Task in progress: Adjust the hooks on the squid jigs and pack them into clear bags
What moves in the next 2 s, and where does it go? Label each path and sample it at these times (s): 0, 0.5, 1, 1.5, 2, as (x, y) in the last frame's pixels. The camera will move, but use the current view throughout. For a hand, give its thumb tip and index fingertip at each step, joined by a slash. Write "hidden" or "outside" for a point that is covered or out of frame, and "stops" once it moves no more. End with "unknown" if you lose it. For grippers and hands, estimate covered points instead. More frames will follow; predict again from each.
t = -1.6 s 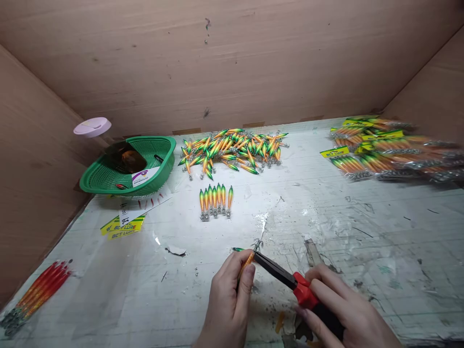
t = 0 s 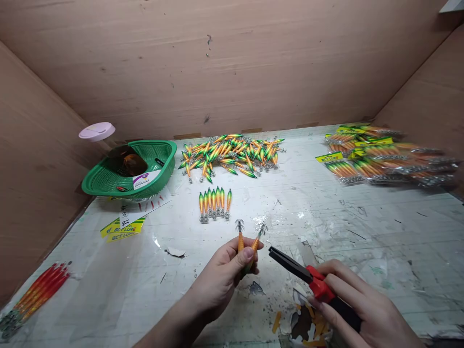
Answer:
red and black pliers: (315, 281) (305, 276) (302, 276) (299, 277) (297, 278)
green and orange squid jig: (241, 246) (229, 248) (229, 256) stops
green and orange squid jig: (254, 247) (251, 253) (252, 254) (248, 255) (248, 255)
left hand: (256, 249)/(258, 250) (259, 261)/(250, 256) (255, 256)/(253, 252) (253, 259)/(248, 258) (252, 256)/(251, 256)
right hand: (321, 297)/(317, 298) (307, 293)/(303, 296) (305, 292)/(301, 294) (302, 291)/(300, 297) (299, 292)/(302, 303)

